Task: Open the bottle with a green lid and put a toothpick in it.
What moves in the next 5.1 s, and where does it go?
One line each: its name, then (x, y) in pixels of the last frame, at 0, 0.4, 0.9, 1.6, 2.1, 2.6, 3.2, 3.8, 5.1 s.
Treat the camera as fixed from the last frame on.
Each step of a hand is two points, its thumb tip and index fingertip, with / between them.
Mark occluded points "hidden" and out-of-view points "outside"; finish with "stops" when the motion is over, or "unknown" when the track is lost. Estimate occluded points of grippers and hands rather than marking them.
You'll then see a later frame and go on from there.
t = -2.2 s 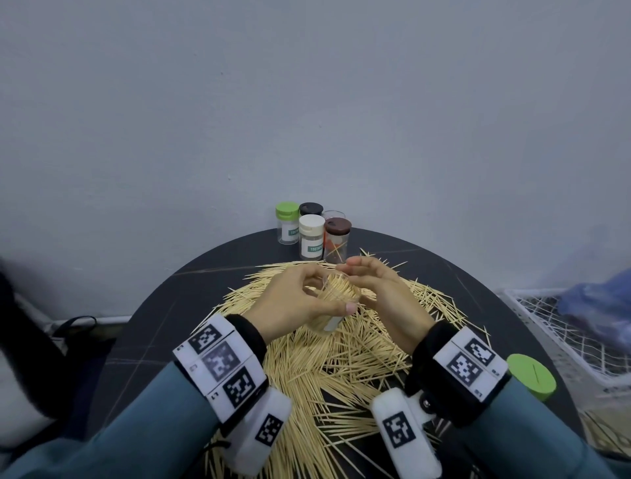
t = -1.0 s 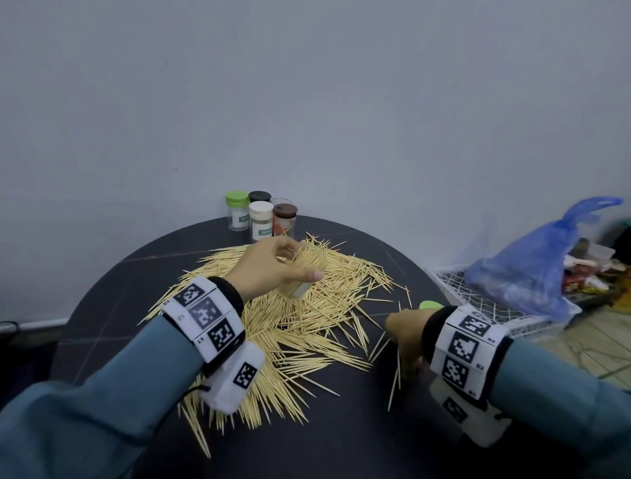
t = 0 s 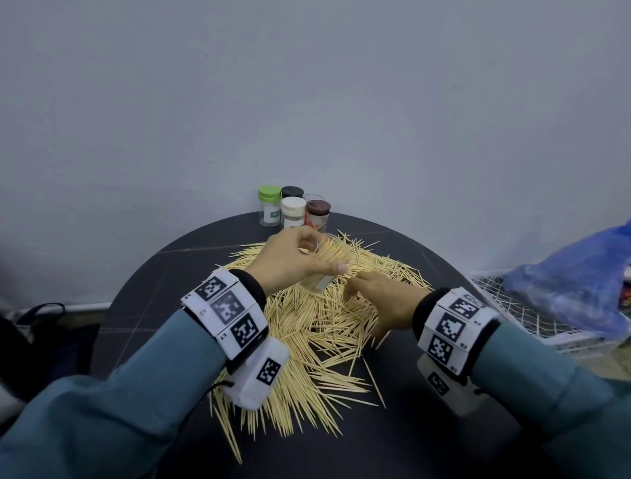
clear open toothpick bottle: (325, 265) (328, 266) (328, 268) (319, 262) (311, 248) (318, 269) (325, 274) (326, 270) (311, 257)
bunch of toothpicks: hidden hidden hidden (351, 287) (357, 261) (377, 210) (342, 228) (335, 249) hidden
left hand: (348, 264)/(328, 236) (350, 266)/(331, 240) (350, 268)/(331, 242) (341, 258)/(323, 232) (337, 245)/(318, 223) (340, 267)/(324, 242) (347, 270)/(335, 242) (351, 263)/(336, 246) (337, 266)/(319, 237)
right hand: (368, 333)/(343, 296) (351, 323)/(335, 305) (344, 316)/(337, 304) (351, 294)/(346, 293) (349, 265)/(344, 272) (370, 199)/(371, 197) (339, 212)/(332, 212) (344, 211)/(328, 233) (322, 253)/(331, 241)

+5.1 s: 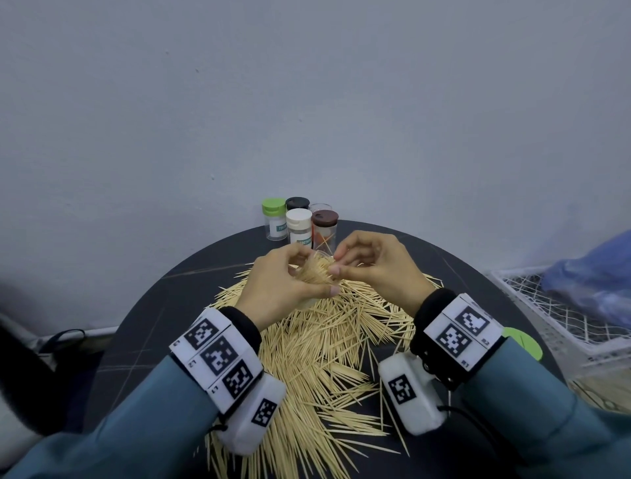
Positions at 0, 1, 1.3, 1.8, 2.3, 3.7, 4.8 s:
clear open toothpick bottle: (314, 278) (319, 279) (317, 276) (334, 277) (336, 278) (338, 280) (337, 286)
bunch of toothpicks: hidden hidden hidden hidden hidden (385, 317) (381, 295)
left hand: (343, 288)/(323, 254) (347, 293)/(329, 254) (346, 289)/(326, 252) (359, 288)/(342, 251) (360, 293)/(345, 255) stops
right hand: (326, 273)/(334, 260) (330, 265)/(335, 267) (329, 264)/(328, 268) (442, 280)/(448, 282) (440, 286)/(444, 288) (369, 301)/(381, 309) (367, 293)/(371, 298)

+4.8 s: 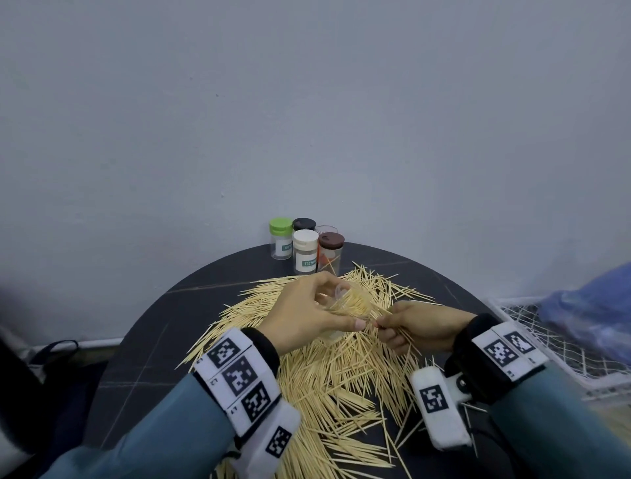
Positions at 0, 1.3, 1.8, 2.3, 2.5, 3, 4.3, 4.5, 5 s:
clear open toothpick bottle: (345, 310) (344, 314) (345, 318) (340, 314) (341, 314) (329, 303) (333, 303) (337, 302) (331, 280)
bunch of toothpicks: (386, 320) (357, 274) (356, 287) (348, 296) (352, 295) hidden hidden hidden hidden
left hand: (369, 322)/(356, 281) (371, 311)/(355, 281) (370, 317)/(357, 287) (362, 309)/(350, 282) (364, 311)/(348, 277) (354, 302)/(335, 279) (357, 320)/(340, 281) (361, 315)/(344, 277) (353, 282)/(338, 255)
right hand: (372, 318)/(377, 323) (348, 270)/(328, 268) (347, 267)/(336, 280) (352, 267)/(333, 289) (368, 256)/(338, 285) (346, 279)/(334, 274) (342, 300)/(341, 295) (353, 283)/(354, 280) (418, 285)/(416, 277)

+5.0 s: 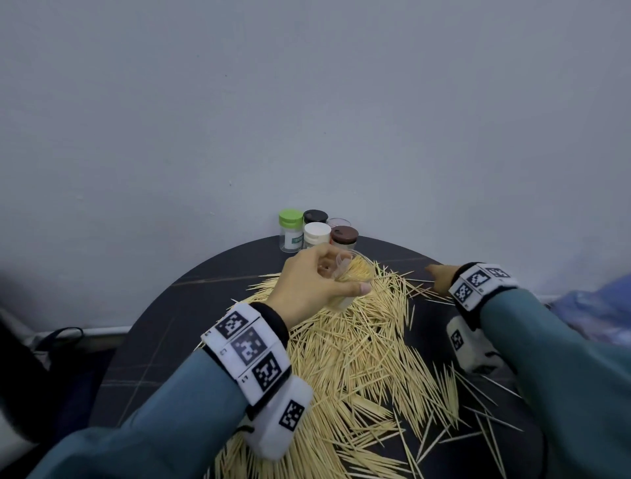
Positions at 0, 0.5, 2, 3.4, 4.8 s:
clear open toothpick bottle: (348, 281) (341, 272) (335, 274) (341, 289) (348, 307)
bunch of toothpicks: hidden hidden (390, 309) (382, 294) (377, 260)
left hand: (372, 283)/(355, 253) (364, 277)/(346, 247) (358, 278)/(338, 245) (363, 295)/(344, 259) (387, 308)/(359, 271)
right hand: (435, 284)/(432, 275) (420, 299)/(422, 301) (376, 301)/(386, 301) (367, 284)/(362, 289) (371, 248)/(354, 252)

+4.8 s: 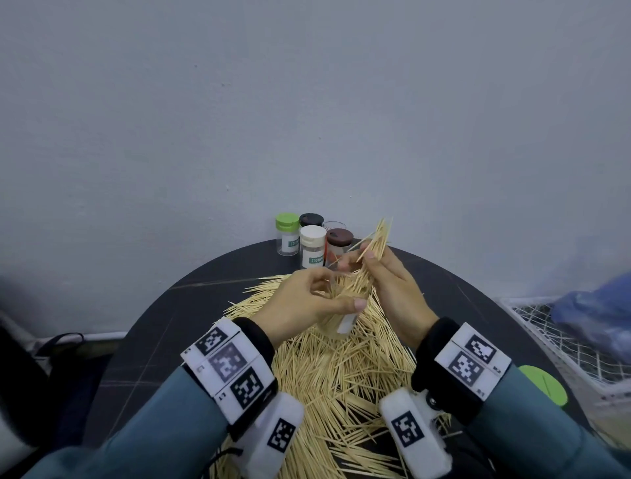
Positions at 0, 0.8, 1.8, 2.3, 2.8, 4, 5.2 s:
clear open toothpick bottle: (341, 306) (339, 312) (338, 314) (331, 308) (321, 285) (324, 290) (324, 290)
bunch of toothpicks: (369, 260) (360, 280) (351, 294) hidden hidden hidden hidden
left hand: (377, 305)/(352, 271) (367, 310)/(349, 287) (361, 306)/(350, 292) (352, 293)/(339, 278) (346, 291)/(326, 262) (347, 318)/(335, 274) (349, 313)/(332, 271)
right hand: (362, 248)/(346, 252) (367, 247)/(344, 265) (358, 256)/(336, 279) (344, 267)/(322, 255) (341, 273)/(339, 270) (337, 274)/(345, 280) (335, 287)/(337, 287)

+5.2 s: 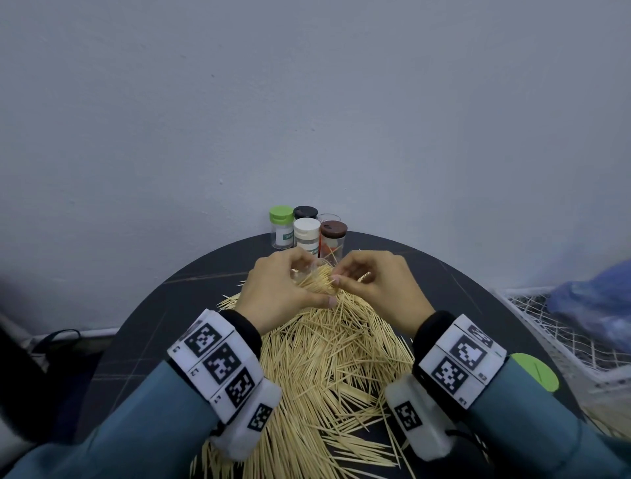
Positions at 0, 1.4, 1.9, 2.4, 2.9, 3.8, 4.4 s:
clear open toothpick bottle: (317, 281) (318, 277) (320, 275) (319, 276) (320, 283) (324, 294) (342, 310)
bunch of toothpicks: hidden hidden (378, 343) (384, 335) (382, 317) (391, 245) (374, 249)
left hand: (342, 303)/(324, 262) (341, 294)/(322, 257) (342, 290)/(321, 253) (342, 292)/(321, 256) (343, 296)/(323, 258) (346, 312)/(332, 269) (365, 314)/(352, 279)
right hand: (327, 278)/(330, 278) (361, 330)/(385, 310) (358, 325)/(367, 334) (376, 329)/(375, 339) (377, 317)/(374, 326) (382, 225)/(380, 231) (372, 230)/(362, 238)

